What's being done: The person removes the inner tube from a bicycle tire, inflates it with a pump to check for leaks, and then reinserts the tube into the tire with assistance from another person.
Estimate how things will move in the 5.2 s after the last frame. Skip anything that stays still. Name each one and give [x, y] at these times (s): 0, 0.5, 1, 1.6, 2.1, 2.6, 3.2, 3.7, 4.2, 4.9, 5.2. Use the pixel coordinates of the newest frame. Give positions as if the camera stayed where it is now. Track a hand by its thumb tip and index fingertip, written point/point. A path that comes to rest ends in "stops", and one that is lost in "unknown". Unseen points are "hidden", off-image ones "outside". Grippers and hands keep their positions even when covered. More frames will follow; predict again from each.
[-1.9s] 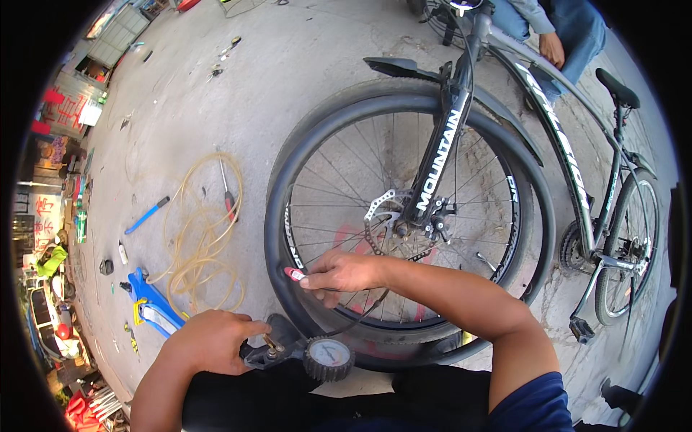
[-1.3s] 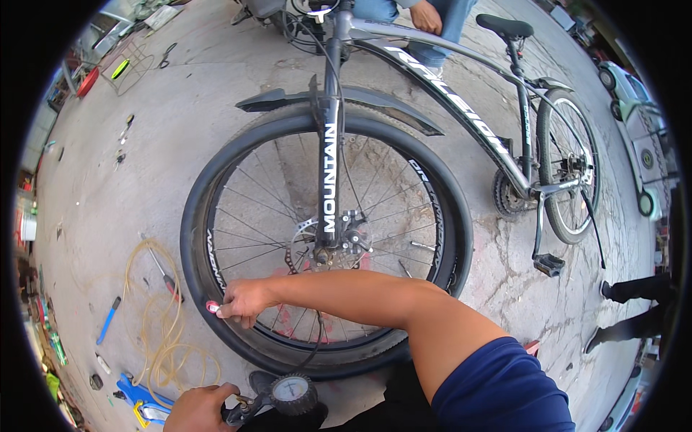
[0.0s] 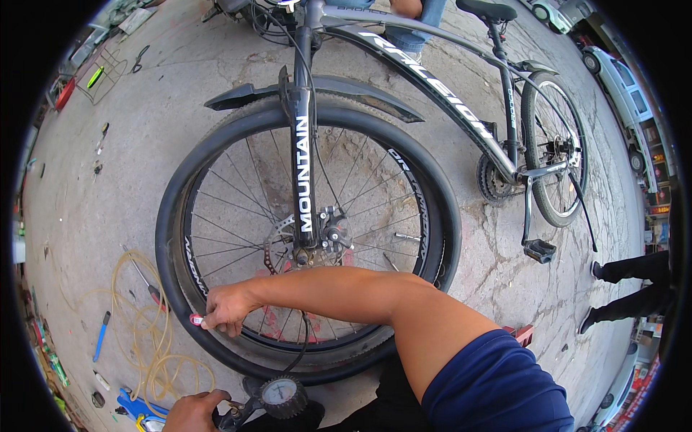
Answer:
black rubber inner tube: [164, 254] [172, 285] [166, 297] [161, 292] [153, 282] [171, 268] [182, 272] [184, 275] stops
pink air chuck on black hose: [197, 320] [202, 319] [199, 321] [199, 340] [192, 356] [213, 382] [213, 379] [214, 378] [213, 377] [213, 378] [221, 387]
left hand: [230, 429]/[226, 404] outside/[235, 398] outside/[230, 400] [245, 419]/[245, 387] [160, 286]/[140, 263] [172, 281]/[177, 272] [182, 280]/[189, 286] [187, 283]/[192, 290] [191, 283]/[192, 292] [178, 279]/[191, 292] [171, 282]/[187, 295]
right hand: [202, 326]/[219, 331] [207, 327]/[224, 331] [207, 329]/[228, 333] [206, 353]/[232, 354] [202, 370]/[226, 361] [232, 397]/[251, 384] [232, 395]/[251, 382] [231, 397]/[246, 379] [230, 393]/[246, 378] [230, 393]/[246, 380] [241, 402]/[249, 384]

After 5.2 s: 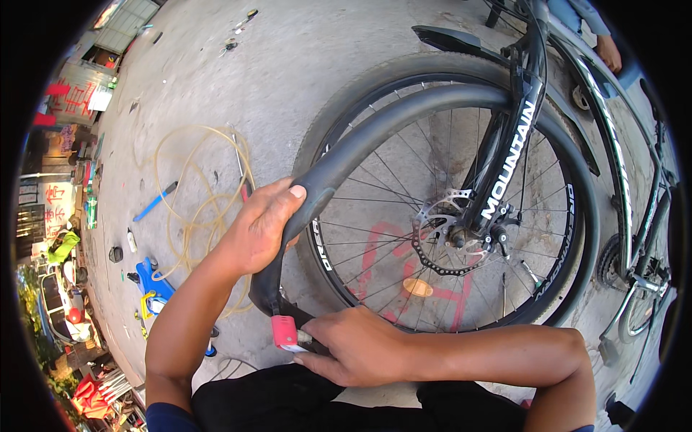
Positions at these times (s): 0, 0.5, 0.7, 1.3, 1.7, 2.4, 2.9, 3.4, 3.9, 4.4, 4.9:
black rubber inner tube: [318, 189] [333, 203] [336, 210] [338, 217] [337, 219] [331, 223] [328, 220] [294, 217] [339, 212] [300, 206] [298, 199]
tire inflator gun with pressure gauge: [324, 372] [324, 372] [324, 372] [324, 372] [324, 372] [324, 372] [324, 372] [324, 372] [324, 372] [314, 347] [264, 321]
pink air chuck on black hose: [285, 332] [295, 351] [297, 353] [298, 361] [299, 363] [299, 362] [300, 358] [317, 293] [382, 259] [324, 246] [315, 239]
left hand: [301, 185]/[307, 211] [304, 203]/[289, 246] [304, 210]/[286, 256] [298, 214]/[310, 257] [298, 214]/[309, 260] [291, 214]/[318, 251] [291, 214]/[303, 254] [255, 191]/[277, 204] [297, 289]/[302, 267] [311, 352]/[320, 330] [259, 319]/[269, 313]
right hand: [301, 360]/[320, 343] [314, 378]/[329, 356] [316, 381]/[329, 356] [320, 386]/[325, 358] [320, 388]/[325, 358] [322, 387]/[323, 355] [323, 384]/[320, 351] [328, 321]/[344, 306] [390, 276]/[396, 286] [329, 265]/[352, 271] [317, 251]/[335, 262]

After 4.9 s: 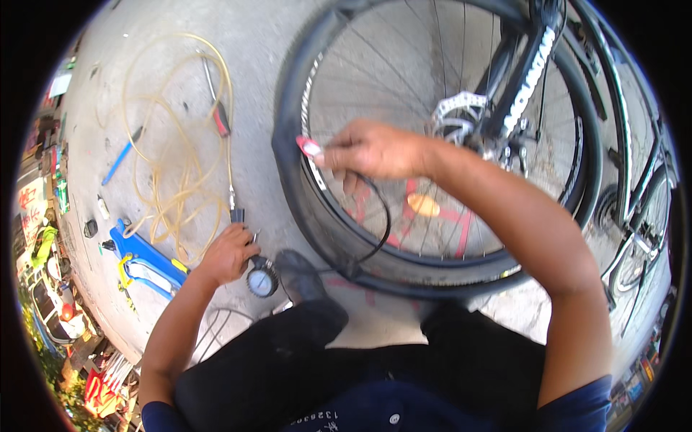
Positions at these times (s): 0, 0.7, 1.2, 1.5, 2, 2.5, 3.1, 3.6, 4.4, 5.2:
black rubber inner tube: [288, 103] [283, 101] [302, 94] [313, 94] [310, 115] [307, 112] [339, 119] [326, 110] [287, 62] [307, 118]
pink air chuck on black hose: [309, 148] [297, 148] [307, 190] [310, 192] [320, 192] [325, 190] [378, 182] [360, 143] [291, 111] [327, 173]
left hand: [245, 259]/[255, 250] [261, 147]/[257, 143] [319, 85]/[301, 94] [316, 86]/[300, 105] [284, 85]/[274, 74] [290, 109]/[273, 85] [294, 195]/[285, 191] [335, 210]/[338, 227] [287, 183]/[293, 194] [315, 225]/[321, 236]
right hand: [313, 160]/[333, 177] [296, 162]/[321, 179] [311, 211]/[347, 214] [315, 218]/[343, 215] [326, 214]/[359, 215] [329, 211]/[362, 216] [389, 204]/[396, 214] [373, 156]/[387, 184] [290, 121]/[306, 142] [332, 185]/[351, 207]

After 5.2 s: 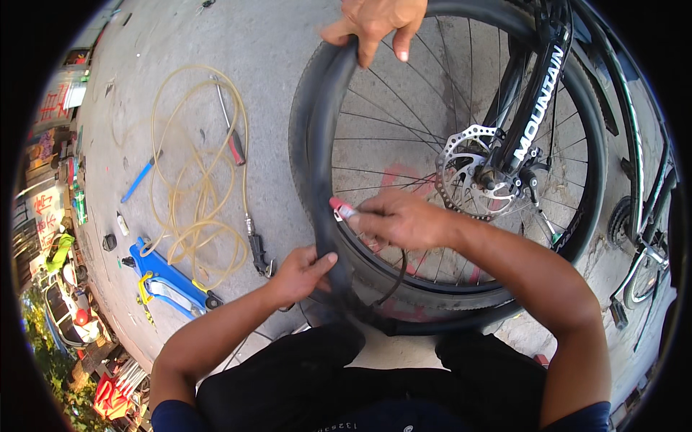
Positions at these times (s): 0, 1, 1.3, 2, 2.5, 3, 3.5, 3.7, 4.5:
black rubber inner tube: [321, 151] [288, 164] [277, 220] [222, 134] [280, 69] [301, 69] [301, 70] [305, 65] [314, 52]
pink air chuck on black hose: [342, 208] [332, 288] [344, 339] [309, 283] [317, 173] [317, 169] stops
left hand: [332, 254]/[338, 265] [296, 178]/[288, 176] [287, 238]/[281, 231] [210, 144]/[213, 130] [290, 71]/[279, 64] [304, 65]/[296, 55] [302, 67]/[293, 50] [312, 61]/[302, 40] [327, 52]/[317, 32]
right hand: [347, 222]/[366, 240] [355, 308]/[361, 291] [377, 354]/[376, 340] [347, 299]/[343, 283] [324, 186]/[324, 181] [327, 175]/[313, 197] [324, 175]/[313, 191] stops

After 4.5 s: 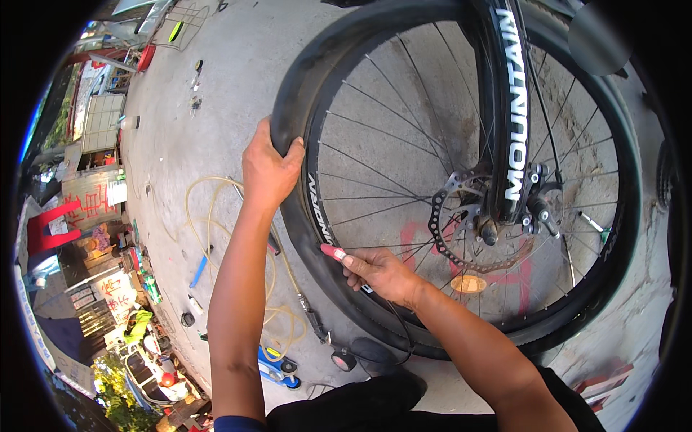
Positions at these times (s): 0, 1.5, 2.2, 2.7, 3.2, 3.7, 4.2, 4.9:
black rubber inner tube: [288, 146] [300, 170] [304, 180] [301, 168] [299, 170] [272, 177] [289, 173] [294, 162]
pink air chuck on black hose: [332, 252] [344, 248] [346, 242] [341, 246] [340, 249] [322, 272] [339, 244] [345, 240]
left hand: [298, 140]/[282, 122] [268, 139]/[283, 138] [296, 181]/[286, 198] [287, 169]/[289, 178] [291, 164]/[280, 187] [262, 171]/[263, 185] [277, 158]/[275, 170] [285, 156]/[279, 174]
right hand: [343, 257]/[337, 267] [350, 255]/[345, 264] [351, 252]/[346, 261] [347, 255]/[344, 265] [345, 259]/[345, 270] [327, 291]/[324, 289] [349, 251]/[343, 263] [355, 245]/[348, 258]

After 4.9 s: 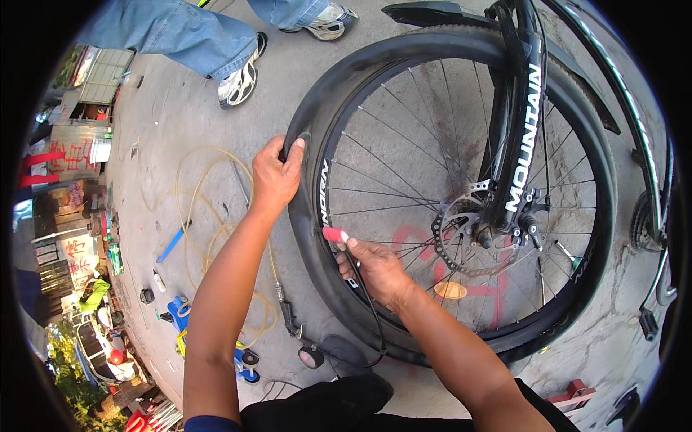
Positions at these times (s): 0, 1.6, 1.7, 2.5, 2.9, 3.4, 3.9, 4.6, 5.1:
black rubber inner tube: [299, 151] [424, 217] [416, 210] [374, 224] stops
pink air chuck on black hose: [335, 234] [388, 331] [398, 329] [419, 282] stops
knobby bicycle tire: [319, 130] [319, 130] [319, 130] [309, 163] [306, 169] [303, 168] [298, 166] [294, 169] [289, 186]
left hand: [301, 140]/[288, 157] [352, 251]/[345, 243] [331, 217]/[327, 212] [328, 192]/[313, 181] [326, 193]/[315, 187] [320, 191]/[315, 189] [314, 198]/[312, 195] [307, 206]/[302, 165] [300, 219]/[304, 171]
right hand: [350, 238]/[339, 251] [389, 332]/[391, 342] [403, 329]/[405, 342] [340, 173]/[353, 176] [349, 116]/[353, 133] [362, 75]/[356, 91] [281, 171]/[316, 131] [314, 126]/[325, 125] [311, 174]/[302, 156]

